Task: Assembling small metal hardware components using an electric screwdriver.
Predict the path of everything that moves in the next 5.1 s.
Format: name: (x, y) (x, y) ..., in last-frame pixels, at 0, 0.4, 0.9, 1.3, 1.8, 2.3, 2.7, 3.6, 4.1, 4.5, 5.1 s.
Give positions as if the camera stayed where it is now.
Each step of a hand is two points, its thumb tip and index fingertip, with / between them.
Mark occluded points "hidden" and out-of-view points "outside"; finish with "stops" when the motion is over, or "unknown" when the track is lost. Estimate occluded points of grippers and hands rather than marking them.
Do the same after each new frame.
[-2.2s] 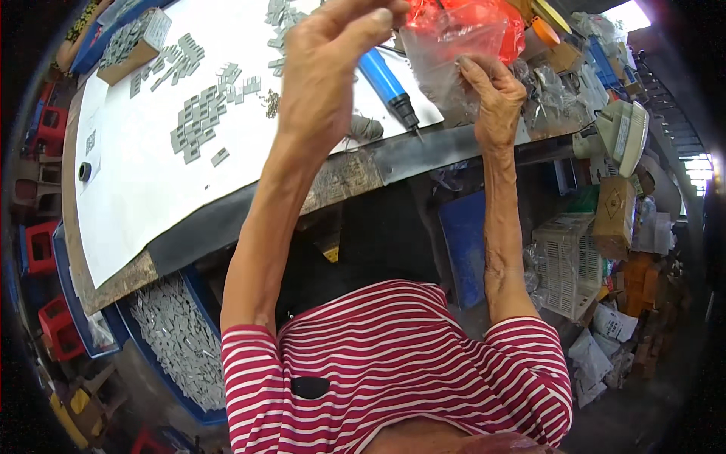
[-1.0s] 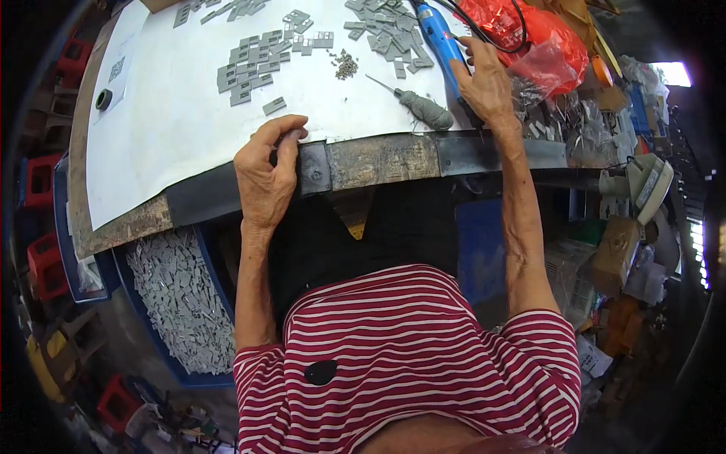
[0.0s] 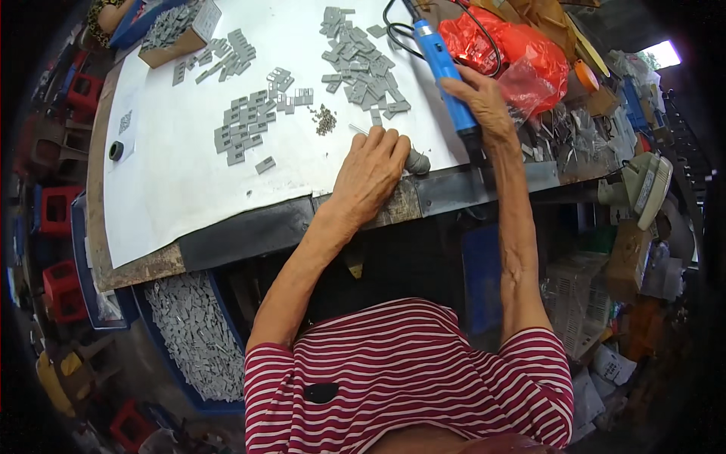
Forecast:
blue electric screwdriver: (446, 79) (522, 53) (552, 55) (342, 78) (270, 134) (342, 78) (341, 46) (224, 151) (243, 173) (238, 196) (212, 227)
awl with gray wrapped handle: (413, 160) (455, 149) (469, 137) hidden hidden hidden (460, 135) stops
left hand: (393, 161)/(399, 151) (437, 146)/(449, 135) (436, 150)/(456, 129) (285, 191)/(291, 166) (267, 172)/(264, 156) (269, 171)/(265, 158) (266, 174)/(262, 159) (336, 158)/(325, 141) (340, 160)/(334, 152) (342, 162)/(337, 157) (348, 171)/(346, 165)
right hand: (444, 82)/(441, 73) (530, 67)/(482, 53) (586, 100)/(547, 25) (462, 77)/(455, 22) (368, 106)/(381, 75) (379, 68)/(392, 50) (351, 44)/(361, 36) (431, 61)/(424, 42) (443, 70)/(439, 47) (439, 74)/(431, 52) (414, 92)/(406, 71)

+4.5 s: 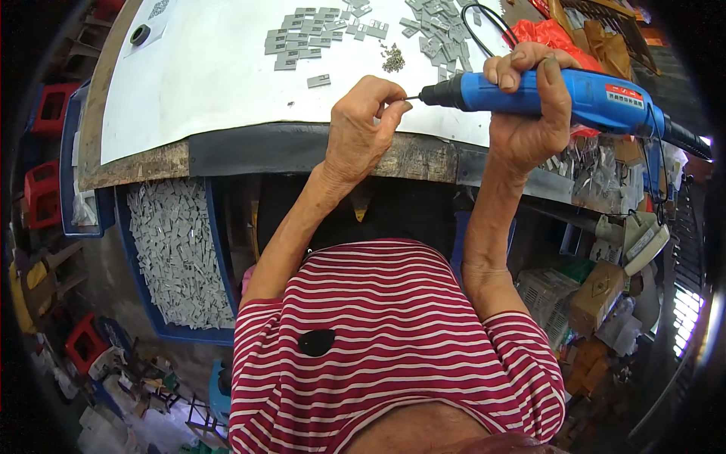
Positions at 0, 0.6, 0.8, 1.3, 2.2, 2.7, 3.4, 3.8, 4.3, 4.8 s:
blue electric screwdriver: (547, 95) (539, 96) (538, 94) (527, 80) outside outside outside outside outside outside
small gray metal plate: (319, 81) (319, 81) (319, 81) (326, 80) (338, 80) (342, 80) stops
left hand: (406, 104)/(402, 98) (406, 114)/(407, 108) (405, 115)/(404, 107) (329, 98)/(329, 82) (331, 81)/(330, 74) stops
right hand: (554, 74)/(558, 55) (532, 77)/(536, 58) (528, 71)/(532, 56) (521, 54)/(520, 38) outside outside (343, 0)/outside (319, 9)/outside (316, 8)/outside (318, 15)/(334, 7)

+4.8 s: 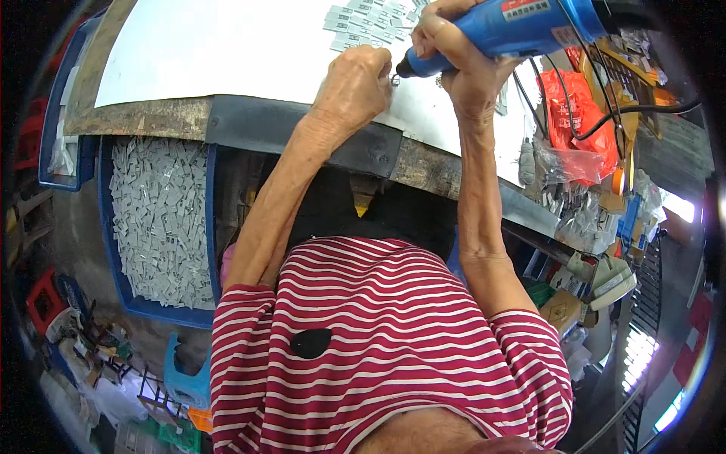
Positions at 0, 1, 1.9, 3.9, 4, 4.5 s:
blue electric screwdriver: (499, 32) (570, 123) (565, 124) (567, 117) stops
left hand: (382, 80)/(381, 71) (380, 80)/(372, 73) (139, 199)/(131, 191) (421, 80)/(417, 78) (420, 81)/(416, 79) (422, 90)/(419, 85)
right hand: (437, 22)/(455, 23) (540, 97)/(557, 74) (550, 98)/(560, 87) (572, 97)/(577, 87) stops

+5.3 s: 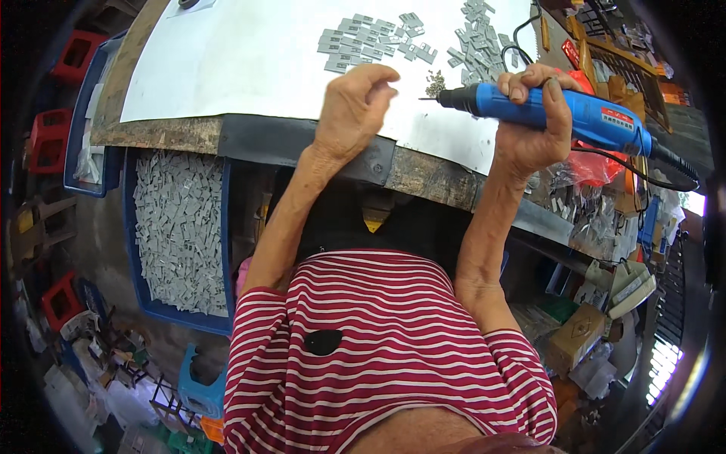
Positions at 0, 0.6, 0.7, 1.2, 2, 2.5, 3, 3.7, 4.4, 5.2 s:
blue electric screwdriver: (554, 113) (544, 112) (543, 113) (534, 92) (483, 48) (468, 48) (468, 47) (474, 51) (555, 107) (518, 52)
small gray metal plate: (336, 66) (350, 74) (351, 74) (380, 95) (388, 99) (389, 99) (388, 99) (387, 100) (383, 99) hidden
left hand: (394, 89)/(396, 78) (333, 78)/(331, 67) (337, 76)/(337, 66) (370, 95)/(370, 89) (380, 98)/(380, 90) (381, 99)/(378, 90) (382, 98)/(379, 91) (381, 101)/(378, 92) (381, 101)/(373, 92) (178, 186)/(170, 175)
right hand: (553, 90)/(555, 80) (536, 86)/(541, 78) (535, 85)/(540, 77) (519, 64)/(518, 48) (440, 23)/(455, 17) (459, 42)/(466, 30) (417, 28)/(429, 26) (419, 48)/(441, 23) (526, 80)/(541, 69) (494, 31)/(512, 26)

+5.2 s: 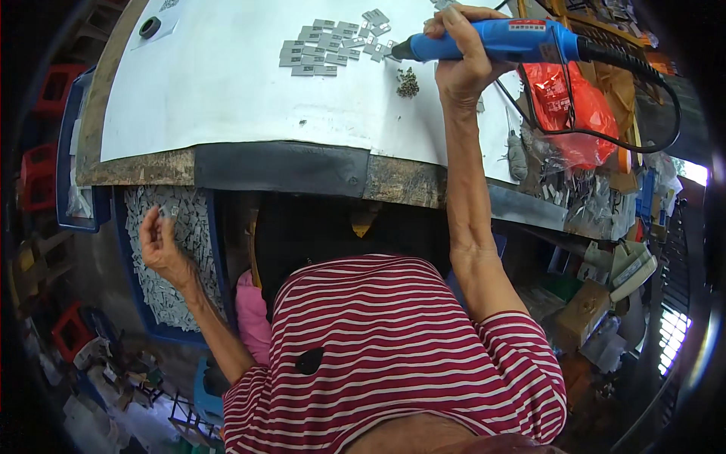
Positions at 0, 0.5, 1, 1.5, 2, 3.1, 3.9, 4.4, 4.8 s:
blue electric screwdriver: (490, 42) (522, 82) (512, 102) (513, 102) (516, 103) (517, 101) (526, 107) (517, 89) (456, 50)
small gray metal plate: (324, 70) (324, 70) (324, 70) (324, 70) (324, 70) (324, 70) (341, 81) (344, 88) (349, 103)
left hand: (165, 216)/(155, 206) (264, 140)/(262, 126) (369, 108)/(360, 98) (368, 110)/(363, 105) (375, 116)/(371, 105) (371, 116)/(368, 108) (341, 82)/(339, 74) (339, 89)/(334, 83) (345, 102)/(338, 97)
right hand: (461, 21)/(481, 13) (508, 55)/(508, 39) (509, 75)/(510, 65) (506, 74)/(505, 60) (507, 76)/(506, 61) (507, 73)/(509, 62) (516, 82)/(518, 70) (487, 56)/(497, 41) (412, 29)/(416, 16)

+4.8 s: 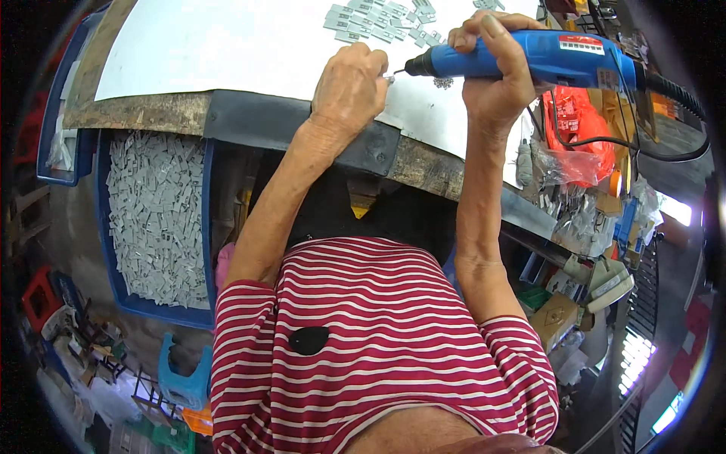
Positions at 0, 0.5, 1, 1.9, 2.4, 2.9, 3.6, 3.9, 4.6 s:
blue electric screwdriver: (528, 60) (523, 61) (523, 65) (525, 70) (519, 64) (498, 35) (475, 20) (467, 12) (475, 18)
right hand: (494, 29)/(500, 19) (491, 30)/(500, 22) (496, 37)/(504, 29) (496, 45)/(502, 35) (488, 36)/(496, 29) (464, 27)/(482, 6) (395, 21)/outside (396, 19)/outside (401, 27)/(443, 4)

